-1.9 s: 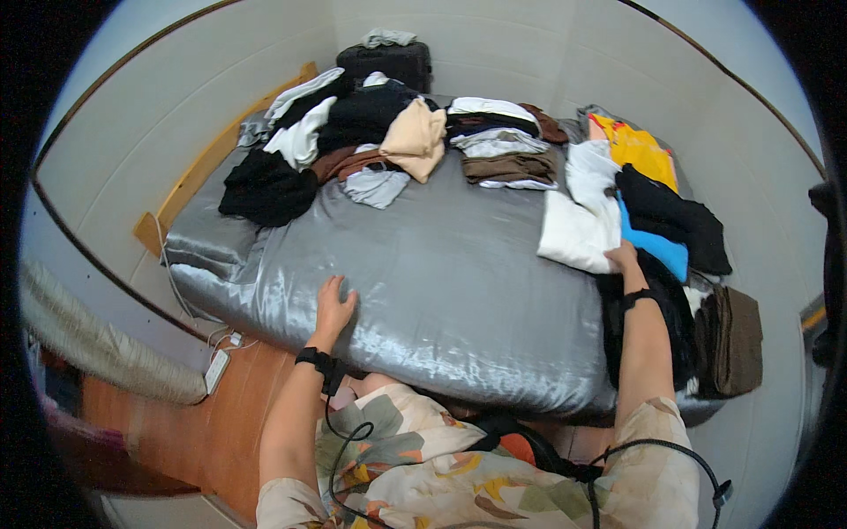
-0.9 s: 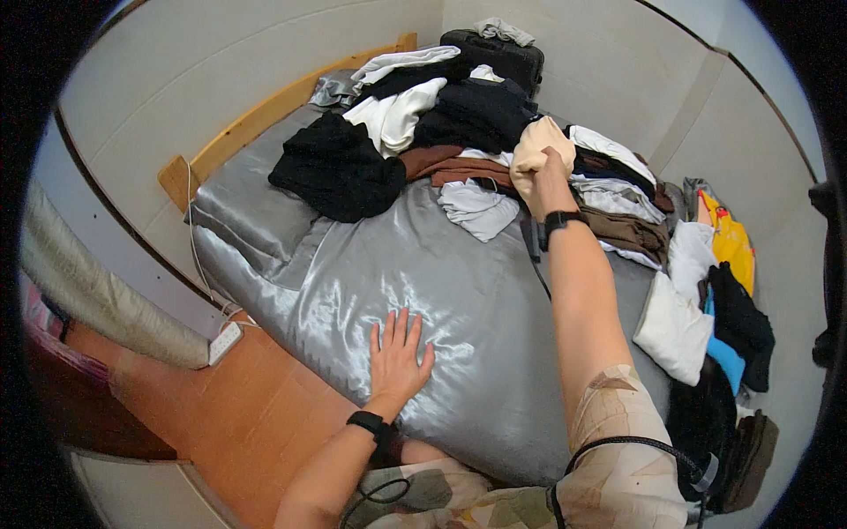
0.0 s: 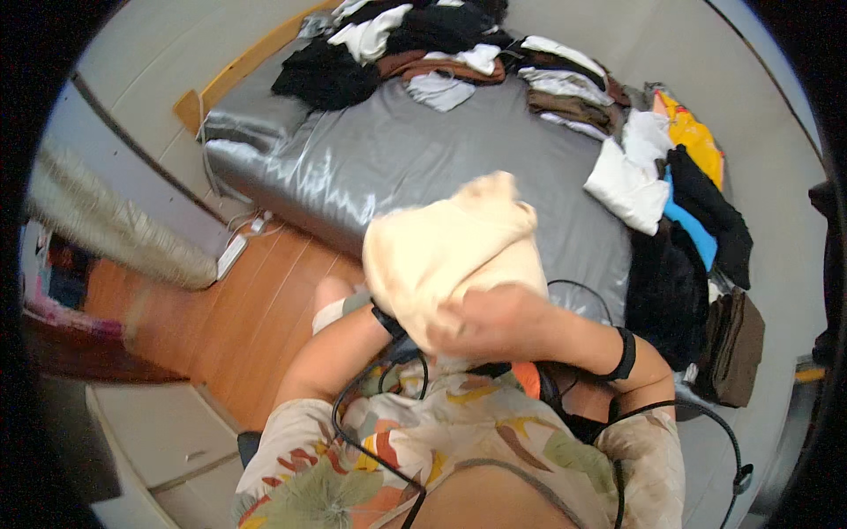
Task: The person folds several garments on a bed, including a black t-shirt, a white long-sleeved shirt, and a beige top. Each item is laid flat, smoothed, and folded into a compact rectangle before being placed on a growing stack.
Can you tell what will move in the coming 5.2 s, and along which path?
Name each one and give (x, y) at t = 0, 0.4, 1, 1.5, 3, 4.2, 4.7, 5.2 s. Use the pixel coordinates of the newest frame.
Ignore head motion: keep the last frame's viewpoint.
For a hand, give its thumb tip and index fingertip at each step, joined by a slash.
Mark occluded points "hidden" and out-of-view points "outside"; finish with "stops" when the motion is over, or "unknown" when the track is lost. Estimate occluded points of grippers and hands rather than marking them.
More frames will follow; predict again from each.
beige long-sleeved turtleneck top: (453, 254) (384, 259) (434, 246) (492, 219) (606, 3) (546, 79) (444, 37) (586, 58)
left hand: (451, 220)/(493, 234) (362, 229)/(403, 216) (414, 232)/(396, 192) (394, 200)/(376, 177) unknown
right hand: (475, 331)/(451, 325) (445, 281)/(448, 229) (509, 180)/(482, 172) (611, 233)/(591, 227) unknown

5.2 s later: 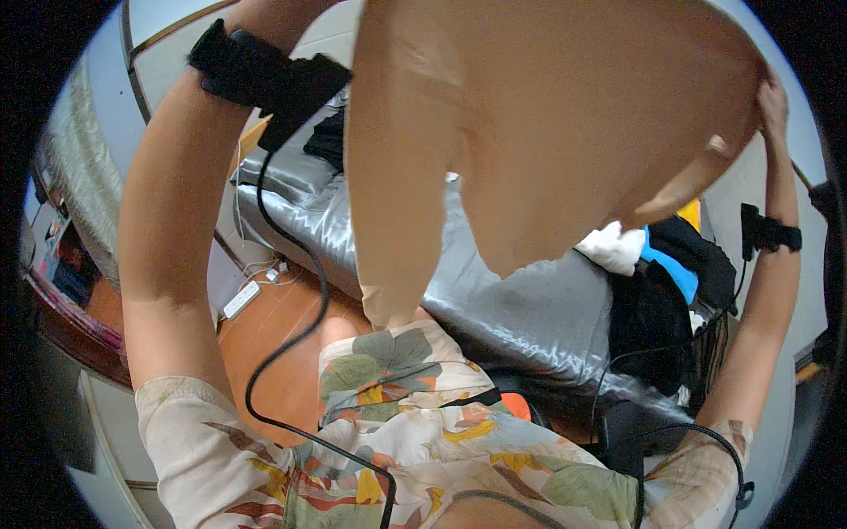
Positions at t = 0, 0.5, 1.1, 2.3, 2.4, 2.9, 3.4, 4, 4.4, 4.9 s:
beige long-sleeved turtleneck top: (543, 126) (622, 239) (438, 266) (464, 270) (461, 268) (453, 258) (454, 270) (478, 252) (485, 253) (467, 249)
left hand: outside (587, 48)/(595, 45) (351, 232)/(344, 222) (371, 309)/(374, 312) (369, 304)/(372, 310) (345, 273)/(352, 273) (355, 324)/(360, 317) (339, 233)/(344, 223) (385, 195)/(383, 202) (374, 239)/(360, 225)
right hand: (761, 71)/(756, 56) (712, 46)/(707, 37) (440, 175)/(434, 168) (535, 363)/(552, 339) (530, 384)/(539, 355) (579, 355)/(575, 336) (554, 378)/(550, 369) (575, 332)/(576, 331) (577, 314)/(583, 314) (444, 305)/(458, 301)

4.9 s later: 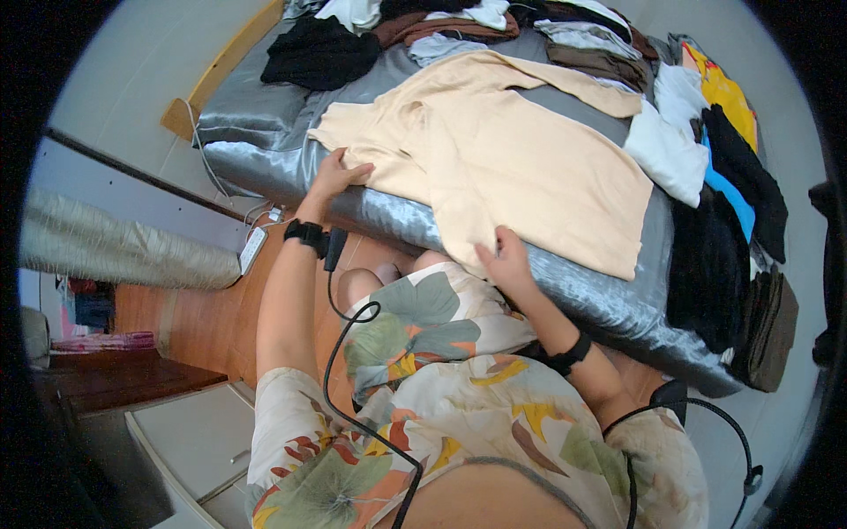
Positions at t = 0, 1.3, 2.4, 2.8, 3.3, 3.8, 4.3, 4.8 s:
beige long-sleeved turtleneck top: (496, 165) (502, 161) (499, 155) (496, 157) (522, 164) (511, 154) (486, 155) (487, 153)
left hand: (372, 167)/(353, 149) (372, 177)/(389, 165) (470, 180)/(497, 172) (447, 143)/(458, 139) (385, 210)/(409, 177) (391, 199)/(411, 169) (371, 154)/(383, 140) (351, 168)/(369, 152)
right hand: (474, 246)/(491, 235) (634, 229)/(638, 222) (696, 193)/(691, 169) (692, 209)/(686, 191) (640, 228)/(638, 215) (686, 142)/(675, 138) (671, 130)/(663, 130) (662, 195)/(656, 195)

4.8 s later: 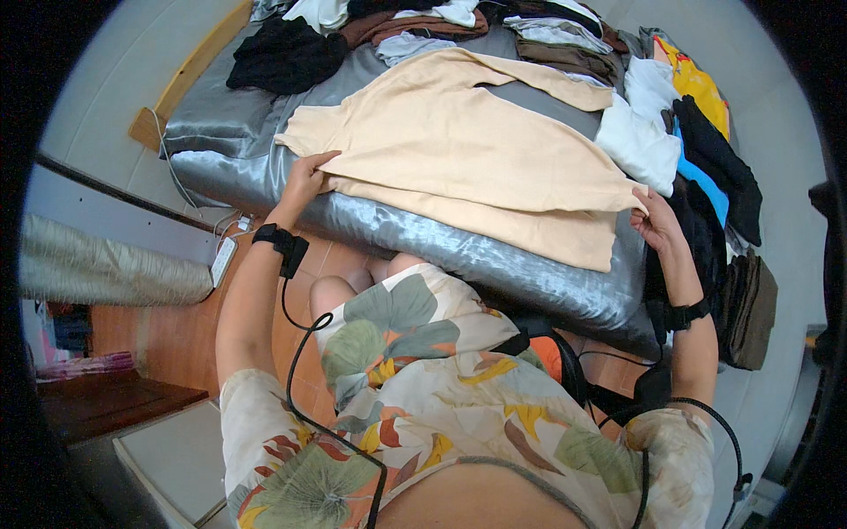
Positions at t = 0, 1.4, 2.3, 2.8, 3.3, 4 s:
beige long-sleeved turtleneck top: (457, 152) (441, 154) (467, 156) (445, 138) (465, 154) (468, 174)
left hand: (319, 173)/(336, 156) (320, 181)/(325, 168) (453, 194)/(459, 166) (454, 197)/(459, 166) (388, 141)/(416, 136) (364, 149)/(384, 148)
right hand: (636, 187)/(630, 187) (561, 274)/(568, 257) (544, 112)/(543, 100) (557, 56)/(561, 47) (422, 166)/(432, 164) (593, 157)/(593, 142)

